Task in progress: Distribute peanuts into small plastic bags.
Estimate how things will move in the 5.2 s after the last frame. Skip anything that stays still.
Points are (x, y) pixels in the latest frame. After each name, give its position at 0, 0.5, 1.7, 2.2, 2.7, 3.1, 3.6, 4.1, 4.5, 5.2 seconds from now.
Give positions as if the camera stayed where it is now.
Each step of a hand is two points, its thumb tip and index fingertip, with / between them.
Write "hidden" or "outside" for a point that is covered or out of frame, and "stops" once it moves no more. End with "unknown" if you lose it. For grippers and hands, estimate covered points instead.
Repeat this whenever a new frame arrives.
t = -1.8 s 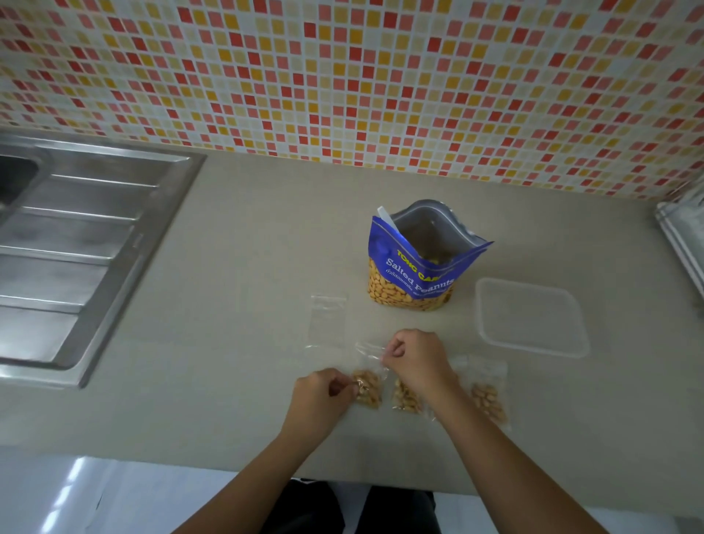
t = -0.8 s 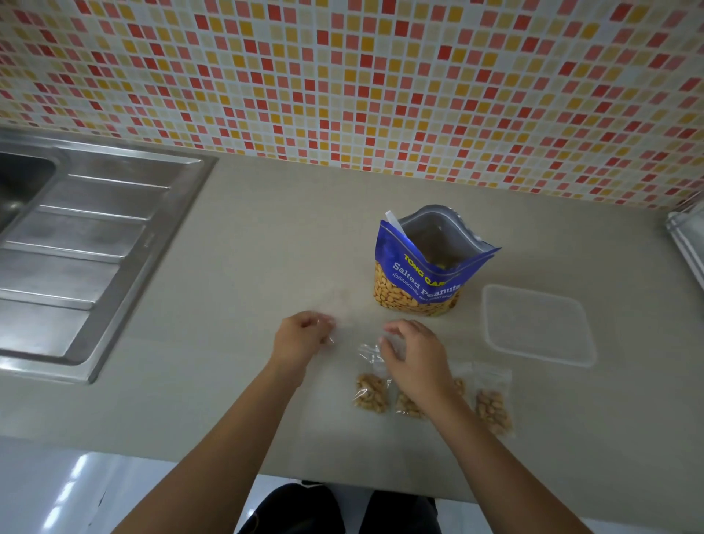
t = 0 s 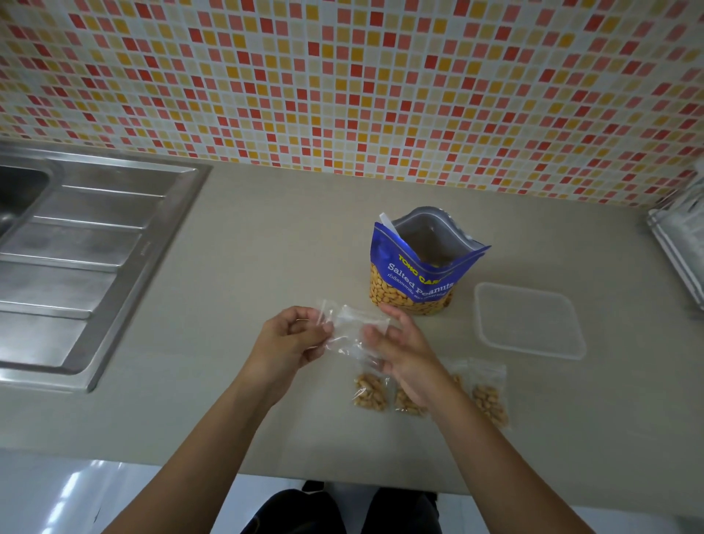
small clear zip bag: (352, 330) (354, 338) (373, 337) (392, 346) (390, 345) (390, 341) (389, 334) (380, 331) (386, 331) (479, 289)
left hand: (332, 329)/(323, 320) (324, 321)/(343, 325) (339, 334)/(344, 336) (382, 342)/(382, 340) (376, 336)/(380, 340) (370, 328)/(372, 329) (354, 327)/(364, 324) (366, 323)/(369, 322) (376, 313)/(372, 321) (412, 229)/(401, 221)
right hand: (361, 331)/(375, 304) (370, 336)/(385, 293) (402, 337)/(411, 307) (369, 372)/(387, 310) (368, 371)/(387, 321) (399, 339)/(419, 305) (400, 336)/(420, 296) (359, 351)/(381, 296) (370, 345)/(388, 309) (456, 291)/(485, 264)

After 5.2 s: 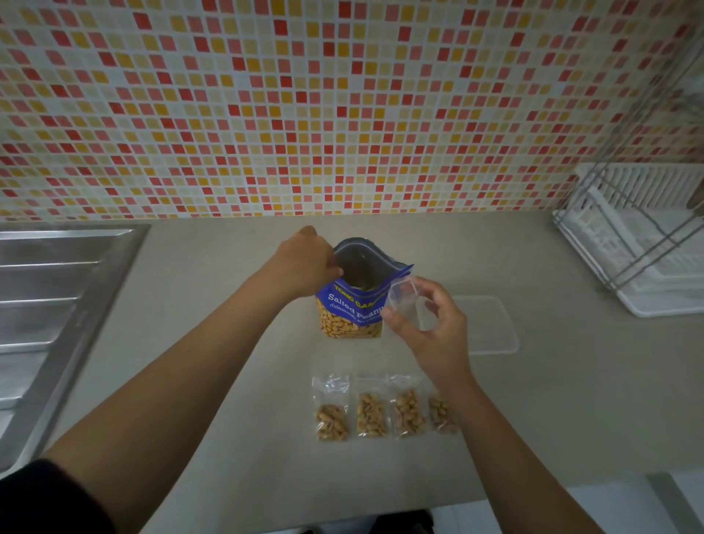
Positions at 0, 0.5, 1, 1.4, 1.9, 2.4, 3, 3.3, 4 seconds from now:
white plastic spoon: hidden hidden hidden (354, 277) (355, 264) (325, 257) (332, 234) (359, 216) hidden
small clear zip bag: (404, 305) (404, 288) (409, 281) (407, 279) (406, 280) (397, 272) (389, 272) (390, 268) (403, 268)
left hand: (341, 260)/(331, 254) (333, 243)/(330, 236) (353, 253)/(346, 249) (348, 244)/(344, 251) (321, 234)/(334, 240) (280, 234)/(293, 237) (286, 203)/(301, 207) (343, 166)/(355, 178) (360, 254)/(356, 255)
right hand: (382, 311)/(404, 282) (384, 294)/(400, 269) (390, 288)/(408, 262) (389, 282)/(404, 259) (387, 285)/(404, 260) (371, 280)/(395, 254) (363, 273)/(388, 251) (361, 268)/(386, 247) (388, 266)/(406, 249)

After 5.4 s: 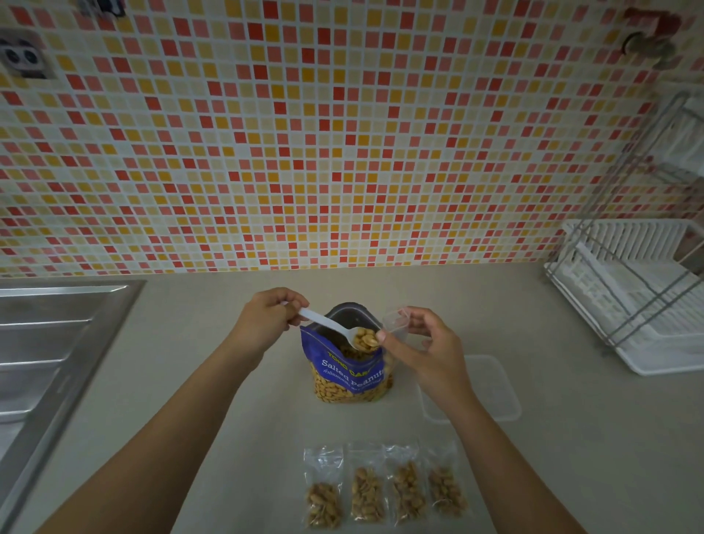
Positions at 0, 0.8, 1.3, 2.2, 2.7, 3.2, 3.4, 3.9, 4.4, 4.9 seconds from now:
white plastic spoon: (337, 327) (318, 298) (343, 298) (337, 332) (327, 327) (318, 323) (318, 323) (318, 323) (316, 329) (318, 335)
small clear zip bag: (396, 334) (384, 334) (386, 337) (405, 338) (357, 312) (276, 452) (280, 483) (283, 494) stops
left hand: (288, 299)/(304, 303) (270, 274)/(284, 275) (312, 256)/(327, 265) (336, 304)/(336, 293) (347, 343)/(349, 325) (266, 475)/(265, 490) (270, 498)/(264, 509) (270, 469)/(252, 476) (309, 318)/(304, 317) (292, 326)/(290, 317)
right hand: (377, 336)/(396, 313) (358, 342)/(380, 314) (359, 344)/(379, 315) (394, 322)/(411, 310) (355, 289)/(374, 283) (288, 427)/(292, 430) (294, 447)/(300, 445) (302, 440)/(307, 425) (349, 353)/(353, 360) (381, 326)/(382, 314)

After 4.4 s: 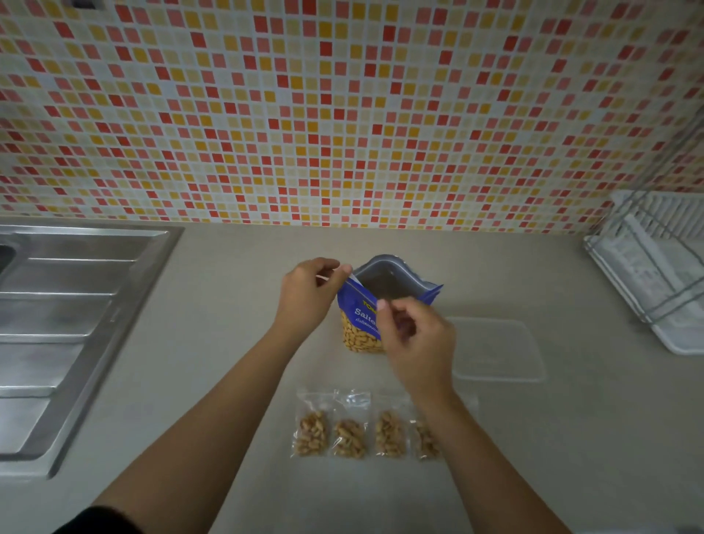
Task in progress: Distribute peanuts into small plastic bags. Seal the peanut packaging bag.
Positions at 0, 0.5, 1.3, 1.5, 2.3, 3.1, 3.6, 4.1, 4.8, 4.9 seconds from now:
blue salted peanuts pouch: (381, 305) (381, 305) (381, 305) (381, 305) (381, 305) (381, 305) (391, 314) stops
white plastic spoon: (352, 277) (359, 278) (282, 365) (285, 362) (297, 367) stops
left hand: (347, 265)/(341, 265) (333, 269)/(330, 262) (275, 397)/(277, 415) (272, 390)/(273, 410) (371, 299)/(387, 254) (388, 292)/(389, 280) (411, 283)/(404, 279) (432, 279)/(424, 278) (362, 274)/(356, 269) (354, 272)/(348, 268)
right hand: (389, 297)/(391, 305) (417, 279)/(418, 268) (418, 278)/(416, 269) (419, 278)/(417, 269) (411, 316)/(407, 282) (425, 299)/(431, 299) (436, 290)/(437, 291) stops

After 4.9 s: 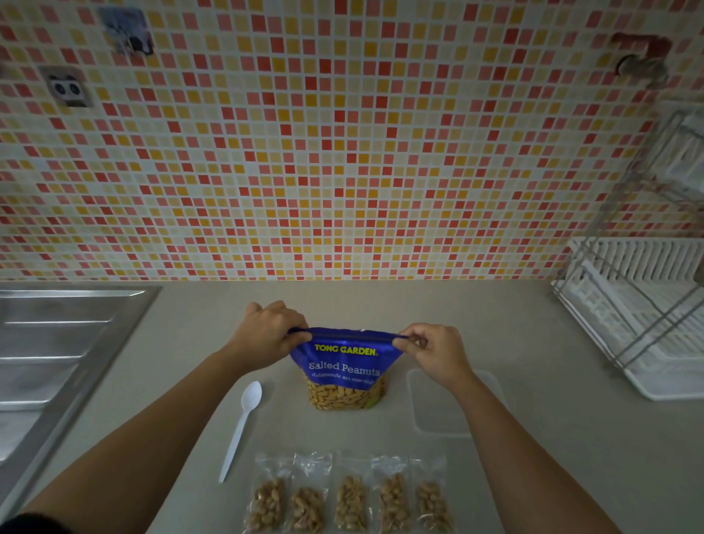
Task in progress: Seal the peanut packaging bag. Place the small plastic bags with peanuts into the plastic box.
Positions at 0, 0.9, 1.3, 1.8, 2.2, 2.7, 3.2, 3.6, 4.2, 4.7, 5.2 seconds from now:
blue salted peanuts pouch: (347, 369) (342, 328) (338, 273) (331, 267) stops
small clear zip bag: (268, 495) (268, 495) (268, 495) (268, 495) (268, 495) (272, 493) (266, 447) (266, 448) (266, 446) (254, 451) (245, 496)
left hand: (310, 328)/(307, 323) (309, 313)/(310, 304) (308, 261)/(306, 258) (304, 269)/(288, 263) (287, 375)/(286, 360) (255, 467)/(260, 456) (260, 440)/(260, 436) (269, 430)/(271, 435) (267, 413)/(258, 421) (265, 427)/(267, 430) (258, 479)/(251, 468)
right hand: (395, 340)/(398, 340) (371, 318)/(377, 307) (361, 266)/(370, 260) (358, 269)/(374, 261) (320, 371)/(324, 360) (281, 465)/(283, 454) (279, 433)/(281, 431) (279, 428)/(278, 431) (286, 417)/(284, 423) (289, 413)/(293, 415) (283, 446)/(289, 443)

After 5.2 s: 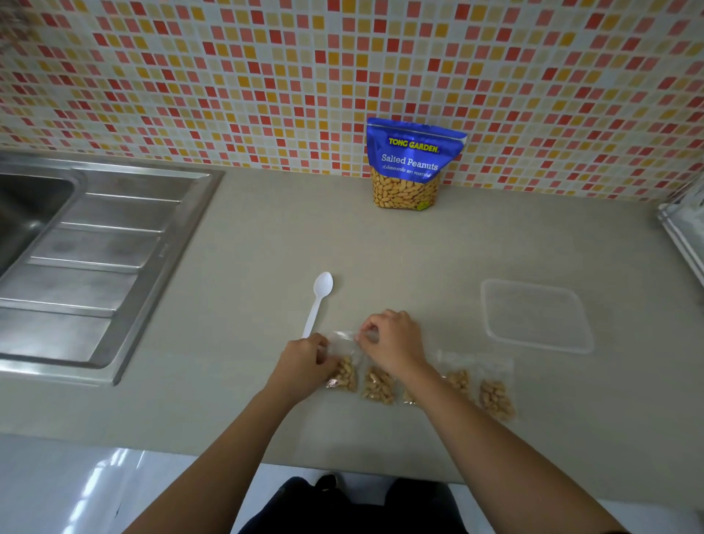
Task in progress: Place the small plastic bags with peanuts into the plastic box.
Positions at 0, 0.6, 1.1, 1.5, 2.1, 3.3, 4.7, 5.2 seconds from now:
small clear zip bag: (380, 382) (381, 367) (417, 271) (425, 267) (427, 275) (409, 378) stops
small clear zip bag: (410, 395) (410, 395) (410, 395) (410, 395) (410, 395) (410, 395) (473, 248) (463, 256)
left hand: (335, 355)/(326, 345) (374, 342)/(371, 338) (409, 247)/(411, 235) (428, 239)/(418, 237) (404, 249)/(408, 245) (415, 349)/(412, 325) (462, 218)/(459, 214) (445, 242)/(446, 236)
right hand: (358, 331)/(361, 330) (396, 344)/(393, 341) (432, 250)/(432, 244) (428, 242)/(427, 244) (428, 242)/(428, 241) (430, 355)/(432, 338) (471, 221)/(471, 225) (470, 233)/(470, 237)

